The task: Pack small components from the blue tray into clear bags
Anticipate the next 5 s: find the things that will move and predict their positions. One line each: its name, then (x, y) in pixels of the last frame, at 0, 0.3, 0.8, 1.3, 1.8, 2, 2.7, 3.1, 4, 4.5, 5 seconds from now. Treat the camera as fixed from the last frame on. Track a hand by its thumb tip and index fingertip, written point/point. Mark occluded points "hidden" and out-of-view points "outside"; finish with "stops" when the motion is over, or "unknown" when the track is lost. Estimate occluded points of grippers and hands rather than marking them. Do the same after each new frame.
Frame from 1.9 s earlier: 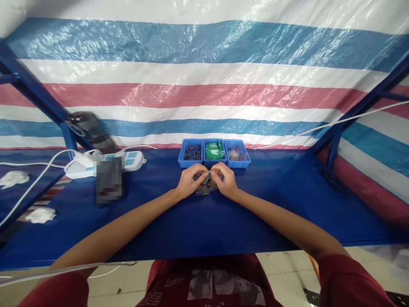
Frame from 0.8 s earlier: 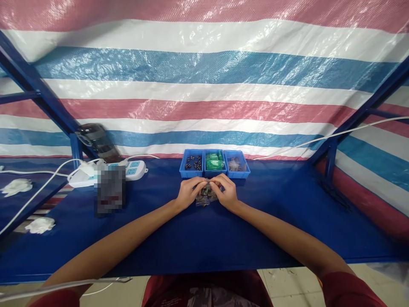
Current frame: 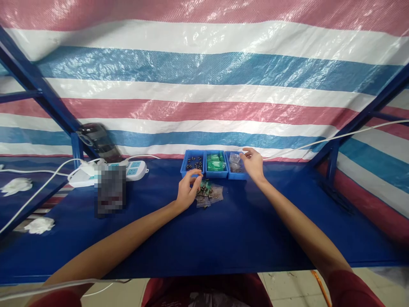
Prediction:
small clear plastic bag: (217, 191) (217, 191) (217, 190) (219, 187) (210, 178) (209, 178) (211, 182) stops
left hand: (200, 178)/(200, 172) (199, 177)/(201, 173) (201, 178)/(203, 176) (204, 179)/(204, 174) (206, 182)/(206, 183) (207, 182)/(207, 182) (210, 186)/(210, 184) (209, 184)/(209, 183) stops
right hand: (239, 153)/(240, 151) (218, 185)/(218, 181) (219, 197)/(221, 191) (219, 183)/(222, 185) (214, 179)/(214, 179) (213, 182)/(213, 184) stops

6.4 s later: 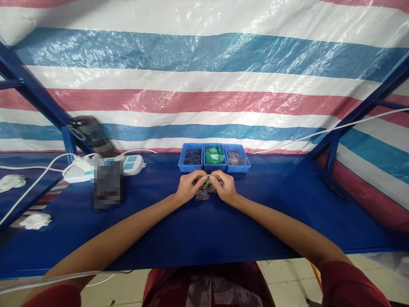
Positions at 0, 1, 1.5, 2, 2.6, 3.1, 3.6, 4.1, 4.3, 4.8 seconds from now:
left hand: (205, 179)/(206, 177) (205, 178)/(206, 176) (203, 177)/(206, 177) (202, 178)/(208, 174) (198, 174)/(201, 165) (204, 177)/(206, 176) (206, 178)/(206, 174) (204, 177)/(205, 176) (201, 175)/(203, 174) (201, 175)/(202, 171)

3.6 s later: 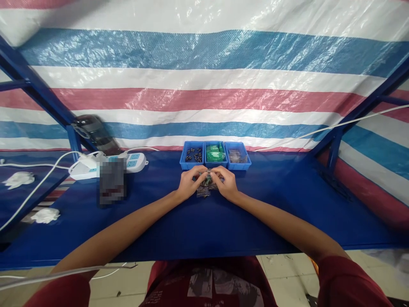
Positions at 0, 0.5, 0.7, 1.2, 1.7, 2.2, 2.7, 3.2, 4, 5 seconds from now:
small clear plastic bag: (210, 172) (209, 173) (208, 171) (208, 169) (209, 170) (209, 173) (208, 175) (212, 171) (234, 152) (235, 155)
right hand: (213, 175)/(210, 175) (213, 174)/(209, 174) (215, 171)/(211, 171) (212, 174)/(210, 175) (213, 174)/(209, 176) (213, 174)/(210, 173) (212, 176)/(209, 178) (218, 169)/(215, 172) (239, 149)/(239, 148) (211, 189)/(211, 189)

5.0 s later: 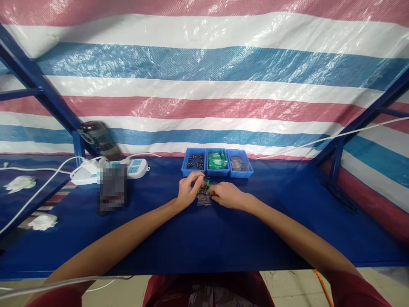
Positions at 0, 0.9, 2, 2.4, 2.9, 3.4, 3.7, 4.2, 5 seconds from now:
small black component: (212, 194) (211, 179) stops
left hand: (202, 179)/(204, 177) (209, 182)/(214, 177) (204, 179)/(209, 173) (205, 181)/(207, 176) (206, 182)/(206, 180) (208, 181)/(208, 179) (207, 181)/(208, 179) (206, 181)/(207, 178) (208, 182)/(210, 181)
right hand: (213, 197)/(213, 197) (214, 181)/(212, 184) (215, 180)/(212, 182) (211, 184)/(209, 182) (211, 185)/(209, 182) (212, 183)/(211, 182) stops

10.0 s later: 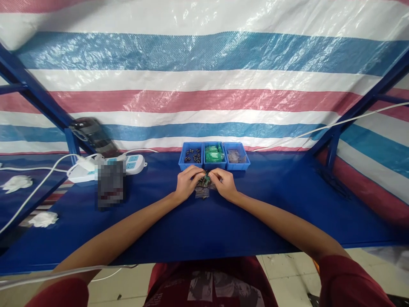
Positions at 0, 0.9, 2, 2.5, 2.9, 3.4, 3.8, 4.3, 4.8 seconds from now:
small black component: (206, 173) (192, 154) hidden hidden hidden hidden hidden hidden hidden
small black component: hidden hidden hidden hidden hidden (211, 189) (209, 172) (205, 170) (204, 171)
left hand: (204, 174)/(205, 173) (193, 153)/(191, 150) (204, 196)/(204, 197) (199, 198)/(209, 196) (200, 199)/(208, 196) (201, 198)/(208, 195) (204, 179)/(213, 177) (203, 171)/(203, 166) (202, 171)/(202, 167)

